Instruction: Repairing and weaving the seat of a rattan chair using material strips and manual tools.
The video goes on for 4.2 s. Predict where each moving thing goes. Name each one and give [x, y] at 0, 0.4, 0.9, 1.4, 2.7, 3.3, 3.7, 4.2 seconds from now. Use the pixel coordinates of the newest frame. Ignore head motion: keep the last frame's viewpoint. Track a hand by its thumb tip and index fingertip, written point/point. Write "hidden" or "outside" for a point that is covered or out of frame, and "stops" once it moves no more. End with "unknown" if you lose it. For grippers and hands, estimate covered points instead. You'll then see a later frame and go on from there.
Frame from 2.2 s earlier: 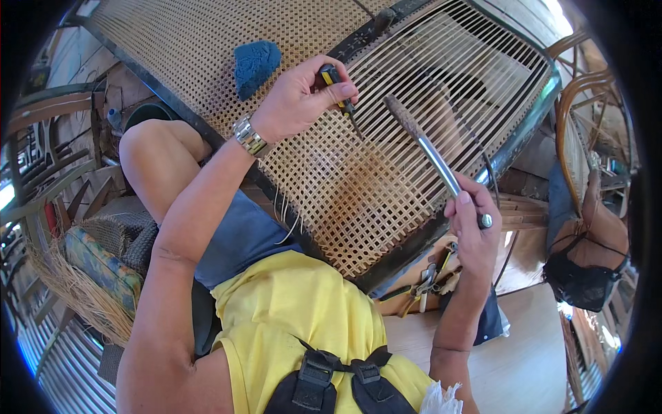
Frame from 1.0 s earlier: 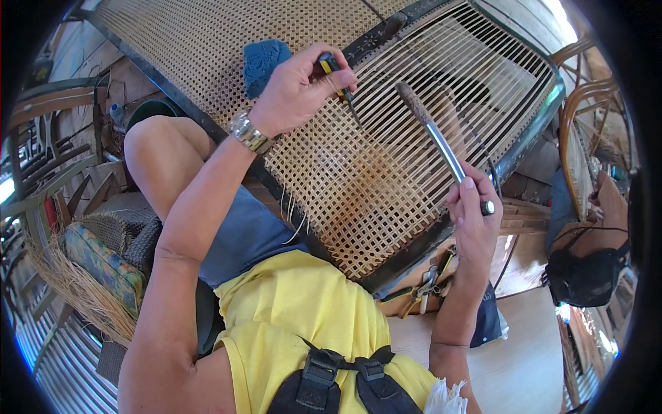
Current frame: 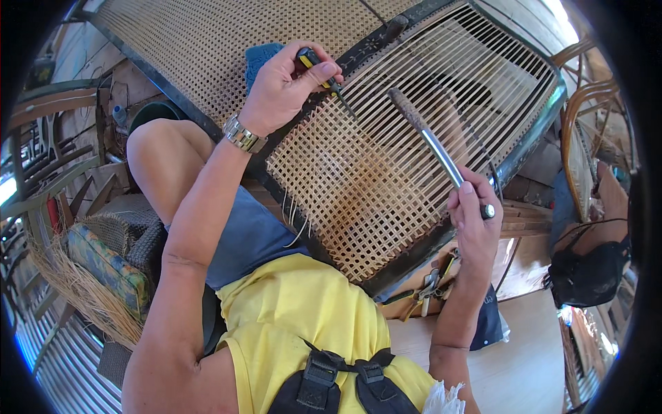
black and yellow screwdriver: [328, 81] [315, 74] [324, 82] [330, 88] [320, 84] [315, 84] [307, 83] [321, 96]
metal rod with a rusty end: [440, 150] [448, 152] [438, 144] [422, 136] [391, 139] [386, 137] [385, 137] [458, 162]
left hand: [332, 68]/[332, 64] [315, 61]/[315, 56] [332, 73]/[330, 67] [338, 82]/[331, 74] [329, 78]/[323, 71] [323, 75]/[317, 69] [316, 74]/[310, 68] [320, 79]/[315, 73]
right hand: [466, 183]/[458, 170] [472, 187]/[465, 172] [465, 179]/[455, 165] [449, 170]/[439, 158] [422, 163]/[412, 154] [414, 160]/[406, 153] [409, 155]/[401, 147] [486, 192]/[475, 177]

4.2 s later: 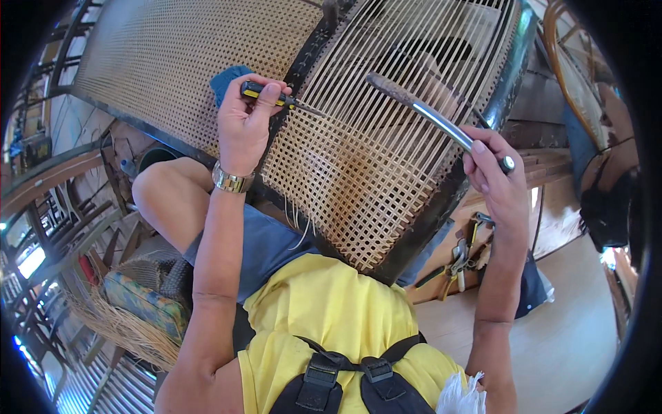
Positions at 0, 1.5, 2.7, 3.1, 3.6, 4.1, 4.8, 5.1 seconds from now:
black and yellow screwdriver: [282, 100] [289, 97] [283, 92] [284, 94] [300, 102] [307, 105] [302, 109] [316, 113]
metal rod with a rusty end: [440, 120] [400, 105] [391, 97] [369, 121] [424, 106] [425, 113] [450, 128] [442, 139]
left hand: [275, 86]/[270, 81] [287, 82]/[280, 78] [281, 76]/[273, 72] [283, 77]/[276, 74] [293, 86]/[289, 81] [304, 90]/[297, 83] [293, 96]/[288, 86] [315, 100]/[309, 90]
right hand: [478, 143]/[464, 131] [428, 117]/[416, 112] [416, 112]/[407, 107] [405, 123]/[393, 116] [456, 125]/[443, 119] [452, 132]/[441, 125] [478, 158]/[464, 146] [475, 162]/[463, 150]

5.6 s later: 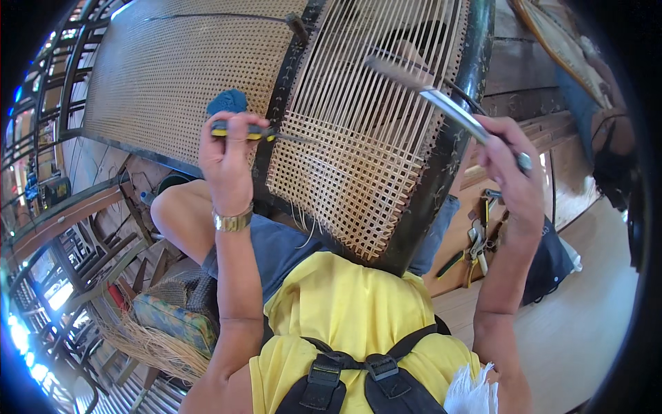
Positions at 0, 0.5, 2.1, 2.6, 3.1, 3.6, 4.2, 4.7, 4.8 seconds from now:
black and yellow screwdriver: [263, 134] [290, 152] [344, 179] [250, 121] [316, 127] [317, 130] [256, 100] [305, 110] [306, 109]
metal rod with a rusty end: [448, 107] [516, 172] [490, 132] [440, 131] [444, 127] [444, 131] [463, 143] [427, 123] [411, 126]
left hand: [234, 117]/[239, 118] [304, 144]/[290, 151] [347, 189]/[343, 173] [266, 110]/[265, 112] [328, 128]/[328, 122] [328, 132]/[330, 122] [269, 92]/[269, 82] [300, 99]/[299, 91] [302, 99]/[301, 91]
right hand: [484, 141]/[470, 130] [534, 231]/[526, 203] [518, 188]/[510, 160] [481, 163]/[470, 145] [482, 163]/[470, 145] [482, 168]/[469, 149] [494, 189]/[486, 166] [465, 151]/[453, 134] [454, 147]/[443, 131]

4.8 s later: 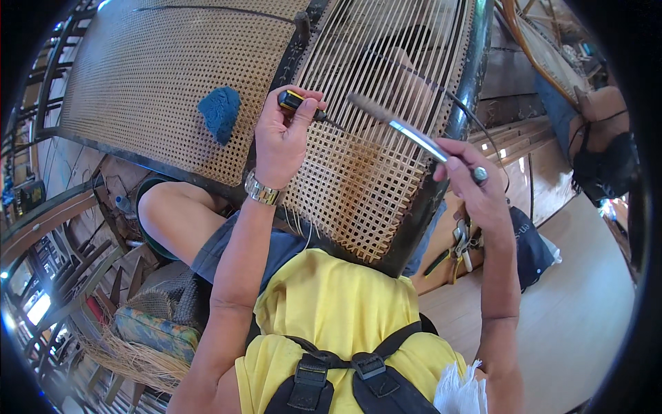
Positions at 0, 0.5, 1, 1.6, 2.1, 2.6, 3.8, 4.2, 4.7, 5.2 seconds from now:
black and yellow screwdriver: [312, 112] [302, 112] [290, 105] [295, 106] [283, 102] [240, 102] [368, 193] [307, 128] [261, 115] [284, 109]
metal rod with a rusty end: [416, 135] [427, 126] [410, 125] [386, 132] [375, 121] [385, 102] [470, 144] [454, 145] [457, 150] [423, 132]
left hand: [310, 101]/[308, 92] [296, 99]/[295, 93] [288, 93]/[284, 89] [297, 96]/[293, 92] [285, 93]/[282, 89] [234, 90]/[232, 89] [378, 195]/[374, 171] [318, 128]/[309, 119] [262, 94]/[263, 92] [283, 91]/[272, 95]
right hand: [457, 156]/[444, 141] [465, 153]/[450, 137] [449, 146]/[433, 134] [428, 146]/[413, 138] [415, 133]/[400, 126] [425, 119]/[409, 111] [508, 181]/[495, 161] [490, 179]/[478, 162] [489, 185]/[477, 167] [459, 158]/[447, 143]

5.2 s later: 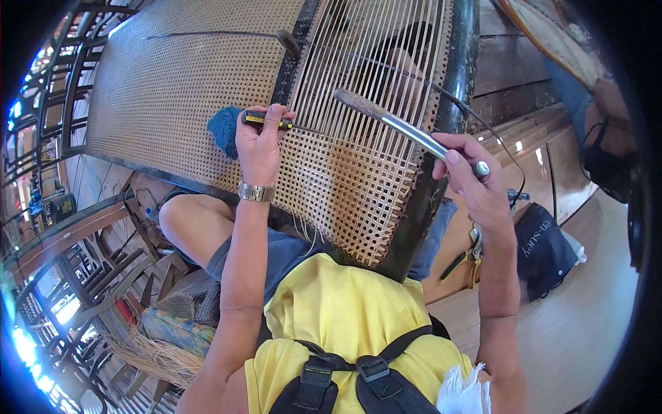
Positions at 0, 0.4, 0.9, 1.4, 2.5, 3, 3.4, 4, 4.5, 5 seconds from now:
black and yellow screwdriver: [280, 123] [284, 122] [275, 120] [276, 120] [267, 129] [264, 129] [266, 124] [253, 124] [249, 127] [248, 127]
metal rod with a rusty end: [410, 130] [364, 134] [366, 121] [356, 126] [348, 167] [347, 166] [361, 127] [363, 121] [383, 119] [337, 112]
left hand: [276, 107]/[268, 111] [282, 105]/[274, 108] [271, 103]/[264, 107] [273, 104]/[267, 108] [261, 115]/[254, 118] [258, 114]/[251, 118] [259, 109]/[254, 113] [241, 109]/[238, 116] [238, 113]/[236, 117] [238, 113]/[232, 120]
right hand: [450, 153]/[437, 139] [393, 142]/[384, 137] [394, 131]/[386, 128] [382, 133]/[374, 130] [376, 179]/[367, 171] [376, 178]/[369, 168] [390, 141]/[385, 134] [394, 134]/[386, 128] [414, 133]/[406, 126] [360, 117]/[353, 117]

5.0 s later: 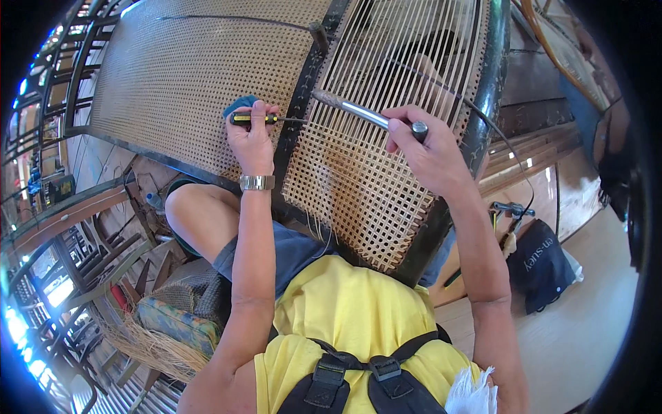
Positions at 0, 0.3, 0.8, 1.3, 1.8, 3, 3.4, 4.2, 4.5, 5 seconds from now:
black and yellow screwdriver: [268, 119] [262, 118] [262, 123] [300, 142] [306, 128] [331, 128] [331, 128] [342, 134] [379, 143] [376, 142]
metal rod with a rusty end: [368, 115] [348, 111] [342, 119] [494, 153] [484, 176] [417, 159] [460, 153] [469, 160] [491, 182] [474, 194]
left hand: [259, 103]/[251, 110] [250, 103]/[245, 110] [249, 108]/[244, 114] [289, 122]/[291, 124] [293, 111]/[293, 110] [328, 114]/[320, 111] [327, 112]/[317, 109] [329, 118]/[328, 115] [372, 128]/[366, 121] [370, 129]/[362, 120]
right hand: [392, 123]/[384, 122] [370, 119]/[365, 119] [361, 130]/[357, 128] [528, 195]/[516, 176] [515, 212]/[506, 193] [451, 178]/[439, 166] [493, 180]/[481, 166] [506, 191]/[491, 175] [522, 215]/[512, 199] [506, 221]/[496, 205]

